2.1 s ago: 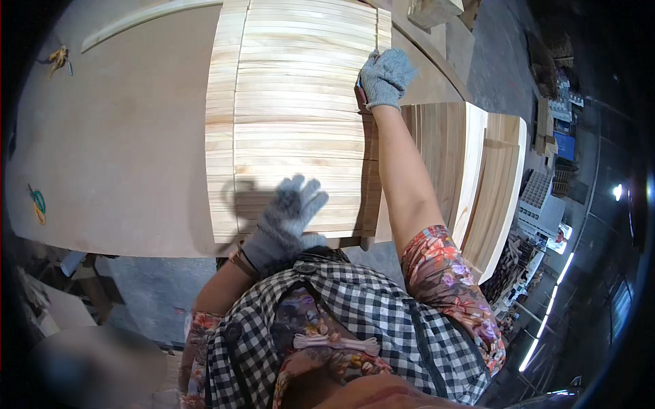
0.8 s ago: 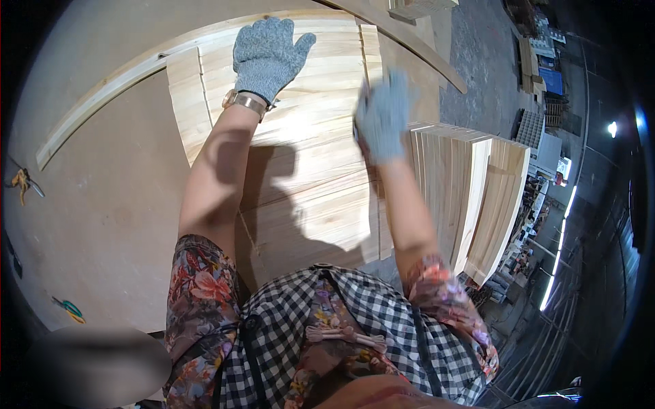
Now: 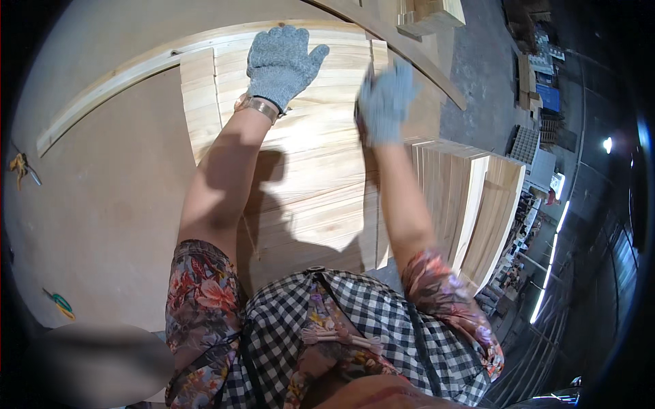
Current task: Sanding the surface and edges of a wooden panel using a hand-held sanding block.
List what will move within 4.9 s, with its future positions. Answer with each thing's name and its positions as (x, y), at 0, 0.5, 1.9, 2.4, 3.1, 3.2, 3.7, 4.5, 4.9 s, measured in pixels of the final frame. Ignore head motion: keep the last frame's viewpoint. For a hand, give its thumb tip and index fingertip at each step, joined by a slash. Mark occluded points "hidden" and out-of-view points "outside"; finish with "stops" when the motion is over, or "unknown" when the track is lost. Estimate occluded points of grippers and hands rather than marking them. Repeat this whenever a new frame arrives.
folded red and blue sandpaper block: (360, 115) (358, 104) (410, 91) (389, 90) (366, 113) (365, 95) (366, 81) (371, 127) (380, 115)
left hand: (326, 50)/(297, 38) (325, 51)/(295, 43) (220, 61)/(203, 37) (320, 50)/(314, 47) (333, 57)/(326, 53) (335, 57)/(327, 53) (338, 58)/(329, 54) (342, 56)/(330, 52) (344, 52)/(335, 49)
right hand: (369, 73)/(378, 78) (365, 65)/(377, 72) (419, 53)/(412, 46) (378, 55)/(383, 56) (376, 74)/(387, 75) (377, 66)/(390, 64) (374, 60)/(386, 62) (379, 88)/(390, 90) (382, 80)/(393, 76)

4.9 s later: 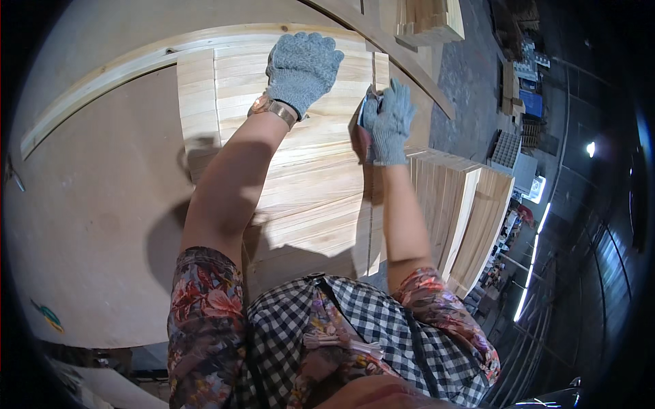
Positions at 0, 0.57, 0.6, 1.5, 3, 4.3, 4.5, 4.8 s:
folded red and blue sandpaper block: (364, 121) (387, 113) (384, 109) (390, 122) (382, 97) (387, 98) (386, 149) (388, 143)
left hand: (333, 57)/(324, 53) (339, 56)/(326, 54) (340, 57)/(328, 54) (348, 58)/(331, 55) (352, 59)/(337, 58) (356, 61)/(343, 58) stops
right hand: (368, 86)/(380, 82) (395, 87)/(406, 90) (392, 82)/(403, 86) (390, 95)/(393, 102) (381, 82)/(387, 91) (389, 76)/(398, 85) (387, 99)/(398, 106) (391, 97)/(401, 107)

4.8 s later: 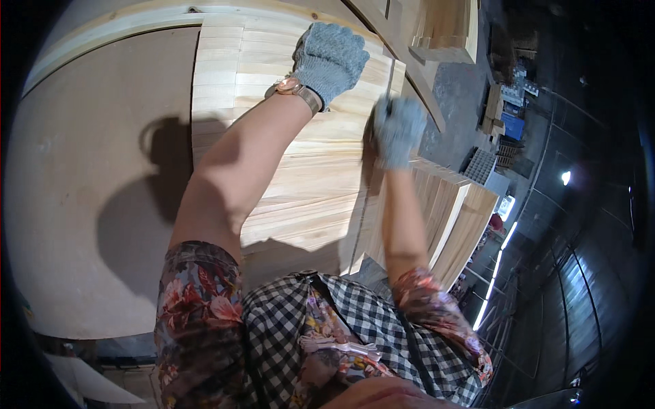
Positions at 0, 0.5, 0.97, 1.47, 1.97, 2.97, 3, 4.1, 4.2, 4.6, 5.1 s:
folded red and blue sandpaper block: (375, 138) (366, 154) (373, 136) (373, 114) (341, 223) (344, 216) (345, 206) (345, 178) (365, 102) (334, 207) (321, 232)
left hand: (356, 54)/(348, 51) (368, 57)/(357, 52) (372, 65)/(360, 58) (365, 57)/(350, 50) (344, 43)/(328, 34) (343, 35)/(325, 33) (342, 34)/(323, 32) (343, 46)/(326, 37) (350, 50)/(334, 41) (353, 53)/(339, 40) (278, 245)/(296, 227)
right hand: (383, 94)/(391, 105) (381, 111)/(387, 121) (385, 97)/(392, 108) (387, 74)/(392, 86) (345, 202)/(351, 197) (347, 182)/(356, 185) (350, 162)/(360, 167) (355, 139)/(363, 146) (372, 78)/(380, 87) (347, 174)/(351, 183) (327, 205)/(336, 211)

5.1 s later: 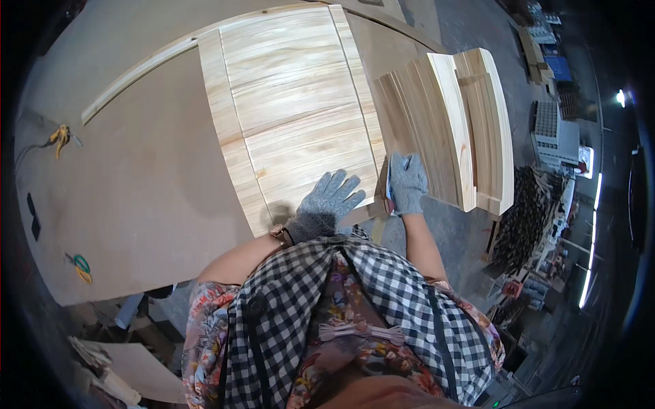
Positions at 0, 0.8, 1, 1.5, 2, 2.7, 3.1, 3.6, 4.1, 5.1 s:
folded red and blue sandpaper block: (389, 192) (379, 77) (364, 157) (370, 157) (365, 169) (357, 142) (352, 171) (353, 171) (359, 178) (367, 132)
left hand: (345, 203)/(363, 183) (334, 171)/(357, 144) (317, 177)/(341, 148) (313, 187)/(342, 160) (313, 187)/(338, 159) (299, 161)/(319, 132) (302, 154)/(310, 117) (296, 147)/(295, 107) (299, 154)/(290, 111) (316, 158)/(314, 119)
right hand: (394, 162)/(402, 170) (387, 65)/(393, 70) (368, 127)/(377, 131) (374, 122)/(382, 129) (372, 123)/(382, 131) (353, 109)/(361, 110) (347, 126)/(357, 130) (357, 140)/(364, 143) (361, 150)/(370, 158) (357, 93)/(368, 99)

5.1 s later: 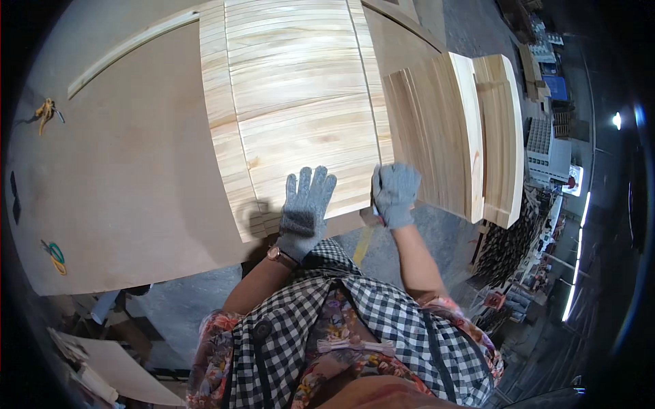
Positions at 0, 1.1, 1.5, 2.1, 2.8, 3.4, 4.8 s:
folded red and blue sandpaper block: (375, 202) (360, 165) (355, 43) (378, 222) (366, 59) (361, 103) (237, 29)
left hand: (322, 216)/(330, 180) (321, 212)/(325, 186) (336, 223)/(337, 197) (332, 212)/(330, 182) (283, 1)/outside (286, 6)/(273, 6) (220, 21)/(208, 5)
right hand: (375, 163)/(382, 170) (357, 116)/(364, 124) (358, 15)/(365, 22) (379, 200)/(387, 210) (359, 12)/(368, 22) (358, 57)/(365, 67) (244, 0)/(248, 1)

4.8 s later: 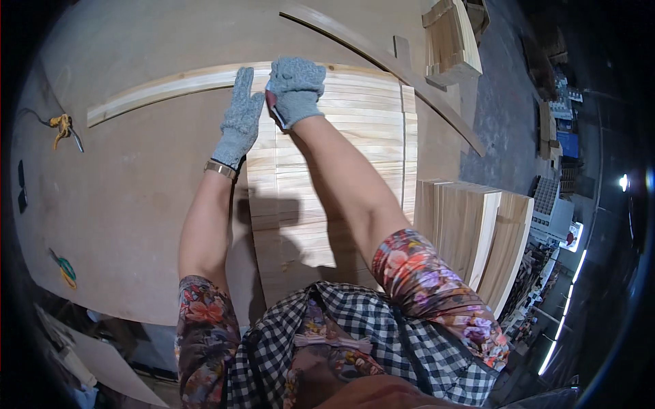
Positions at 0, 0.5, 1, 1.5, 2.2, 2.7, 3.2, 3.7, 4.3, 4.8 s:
folded red and blue sandpaper block: (272, 105) (270, 126) (309, 182) (281, 186) (278, 140) (297, 218) (319, 180) (295, 180) (292, 165) (290, 158)
left hand: (259, 97)/(248, 74) (255, 99)/(243, 78) (253, 136)/(242, 115) (218, 94)/(208, 75) (257, 100)/(253, 79) (242, 181)/(232, 150) (268, 285)/(271, 257) (281, 251)/(271, 212) (300, 245)/(292, 200) (304, 247)/(296, 202)
right hand: (282, 78)/(284, 76) (277, 95)/(285, 102) (308, 147)/(322, 153) (278, 148)/(291, 153) (274, 108)/(282, 111) (299, 183)/(309, 189) (326, 146)/(336, 152) (297, 156)/(308, 151) (299, 155)/(303, 148) (301, 140)/(305, 134)

